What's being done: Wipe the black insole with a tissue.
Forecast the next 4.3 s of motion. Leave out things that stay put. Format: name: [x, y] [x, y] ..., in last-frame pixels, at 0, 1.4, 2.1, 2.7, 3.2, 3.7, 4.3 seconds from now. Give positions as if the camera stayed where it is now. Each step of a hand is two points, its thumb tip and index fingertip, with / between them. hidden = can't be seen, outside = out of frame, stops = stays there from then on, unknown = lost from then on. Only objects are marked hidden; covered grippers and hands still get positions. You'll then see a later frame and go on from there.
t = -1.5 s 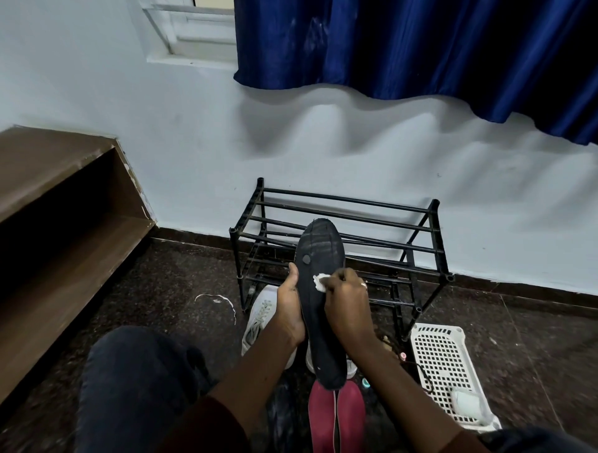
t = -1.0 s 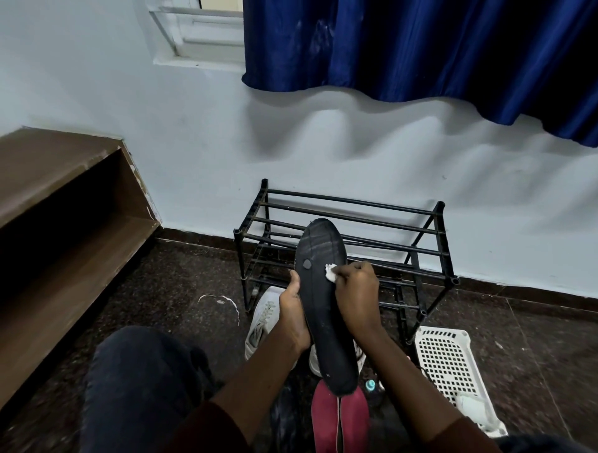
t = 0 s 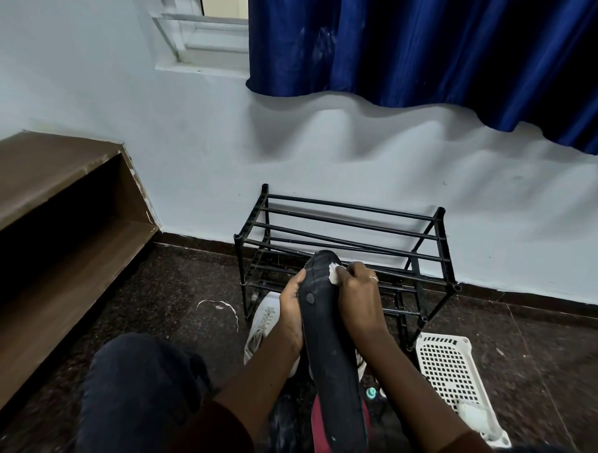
black insole: [331, 348] [335, 358] [327, 364] [325, 362] [322, 366] [318, 362] [326, 359]
white tissue: [334, 273] [334, 280] [313, 290] [339, 271] [320, 280] [312, 301] [325, 286]
left hand: [306, 274]/[333, 277] [308, 274]/[346, 285] [305, 285]/[331, 295] [310, 280]/[345, 292] [309, 274]/[341, 288] [304, 271]/[328, 289] [308, 275]/[344, 290]
right hand: [349, 295]/[339, 286] [346, 293]/[338, 292] [326, 300]/[316, 293] [346, 281]/[342, 282] [329, 289]/[322, 283] [326, 318]/[314, 308] [340, 302]/[330, 296]

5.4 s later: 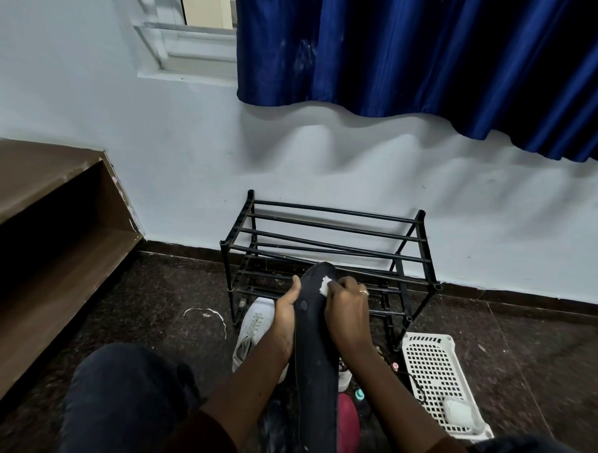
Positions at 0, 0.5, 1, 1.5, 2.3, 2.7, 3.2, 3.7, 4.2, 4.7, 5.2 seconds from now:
white tissue: [325, 285] [326, 292] [324, 270] [316, 270] [307, 275] [332, 272] [319, 271] [329, 268] [328, 267] [327, 266] [322, 277]
left hand: [297, 276]/[330, 289] [291, 279]/[327, 289] [296, 276]/[330, 288] [304, 274]/[332, 283] [305, 273]/[330, 282] [299, 276]/[335, 287] [304, 270]/[333, 284] [301, 273]/[335, 284] [310, 275]/[322, 285] [299, 273]/[336, 284] [302, 274]/[336, 286]
right hand: [335, 312]/[330, 305] [329, 338]/[330, 323] [333, 288]/[324, 281] [316, 290]/[317, 280] [310, 294]/[307, 285] [340, 305]/[335, 296] [327, 289]/[319, 277] [333, 292]/[331, 283] [311, 292]/[301, 279] [337, 280]/[330, 270] [327, 302]/[324, 292]

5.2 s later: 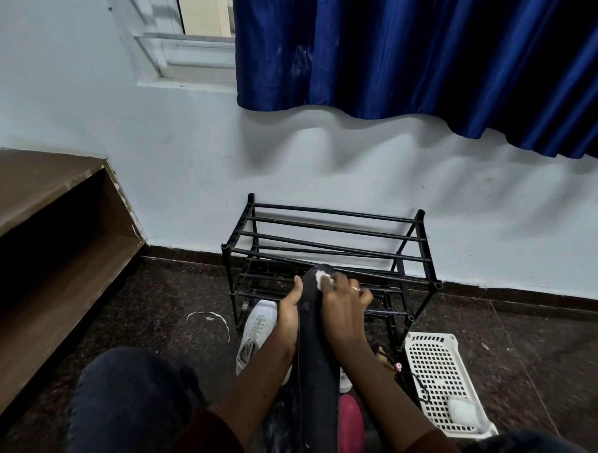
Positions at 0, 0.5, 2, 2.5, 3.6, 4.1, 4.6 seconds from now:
black insole: [318, 360] [316, 360] [309, 360] [308, 351] [310, 354] [299, 347] [307, 349]
white tissue: [322, 278] [298, 294] [293, 310] [296, 280] [296, 282] [291, 308] [304, 292]
left hand: [302, 276]/[336, 287] [289, 275]/[328, 289] [279, 274]/[326, 296] [281, 274]/[324, 284] [290, 280]/[320, 286] [283, 274]/[312, 280] [290, 278]/[319, 285]
right hand: [328, 303]/[324, 293] [308, 318]/[298, 301] [312, 326]/[294, 315] [308, 297]/[300, 289] [311, 299]/[301, 293] [306, 326]/[295, 313] [319, 316]/[309, 308]

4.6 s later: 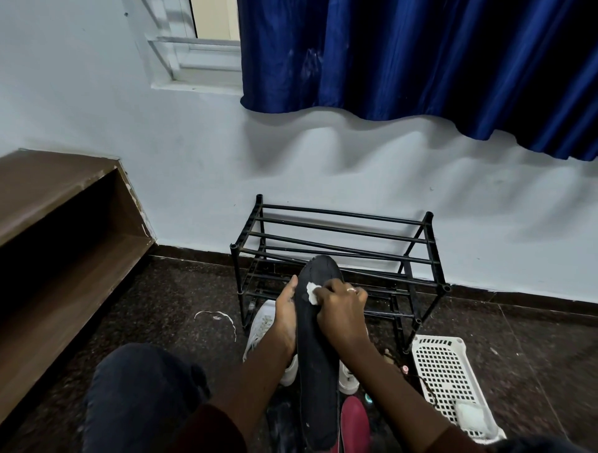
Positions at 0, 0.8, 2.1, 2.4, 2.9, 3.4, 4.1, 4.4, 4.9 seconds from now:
white tissue: [313, 292] [305, 292] [302, 299] [320, 262] [312, 312] [305, 297] [314, 270] [304, 293] [310, 281]
right hand: [328, 316]/[318, 308] [321, 313]/[308, 304] [314, 309]/[307, 305] [327, 279]/[323, 278] [328, 325]/[315, 313] [324, 308]/[308, 299] [328, 283]/[319, 277] [323, 310]/[307, 298] [325, 291]/[315, 290]

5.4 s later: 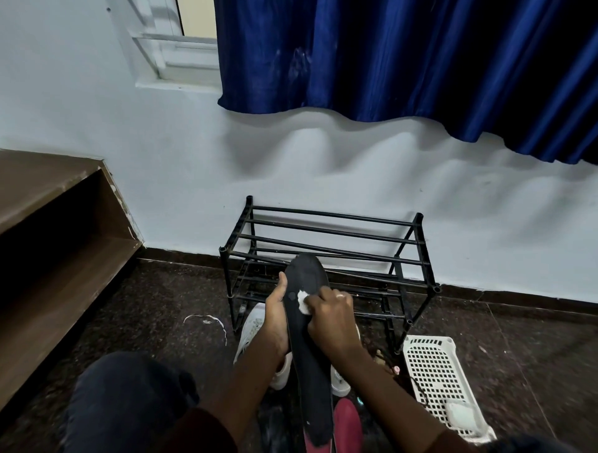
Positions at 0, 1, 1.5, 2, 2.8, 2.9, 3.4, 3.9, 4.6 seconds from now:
black insole: [306, 348] [304, 343] [316, 356] [317, 355] [318, 355] [315, 355] [317, 356] [314, 351] [300, 328]
white tissue: [304, 302] [314, 305] [299, 271] [312, 262] [315, 270] [304, 278] [316, 273] [321, 277] [291, 299]
left hand: [285, 273]/[320, 285] [282, 276]/[314, 286] [299, 280]/[321, 294] [291, 277]/[326, 284] [303, 273]/[332, 287] [296, 270]/[329, 284] [288, 275]/[326, 284] [300, 278]/[327, 288] [279, 263]/[314, 281]
right hand: [319, 323]/[310, 315] [317, 335]/[321, 330] [314, 287]/[304, 279] [320, 292]/[318, 277] [323, 280]/[316, 277] [313, 289]/[303, 283] [323, 297]/[319, 287] [328, 300]/[326, 294] [297, 322]/[293, 311]

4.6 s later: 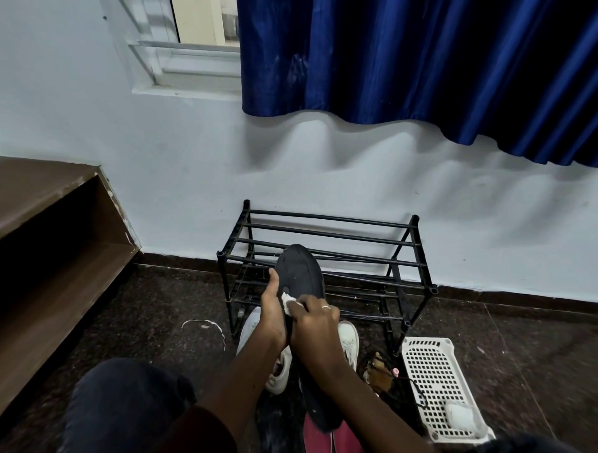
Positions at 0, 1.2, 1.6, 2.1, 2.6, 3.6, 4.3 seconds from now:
black insole: [298, 332] [299, 316] [298, 302] [304, 314] [299, 303] stops
white tissue: [289, 303] [314, 290] [286, 319] [302, 274] [286, 332] [294, 342] [290, 354]
left hand: [276, 267]/[311, 284] [281, 278]/[308, 281] [277, 279]/[311, 286] [290, 282]/[321, 288] [276, 274]/[315, 285] [271, 275]/[313, 284] [269, 276]/[311, 281]
right hand: [295, 325]/[290, 315] [324, 302]/[316, 299] [300, 334]/[283, 321] [314, 287]/[305, 286] [289, 347]/[283, 338] [302, 352]/[295, 349] [306, 358]/[289, 355]

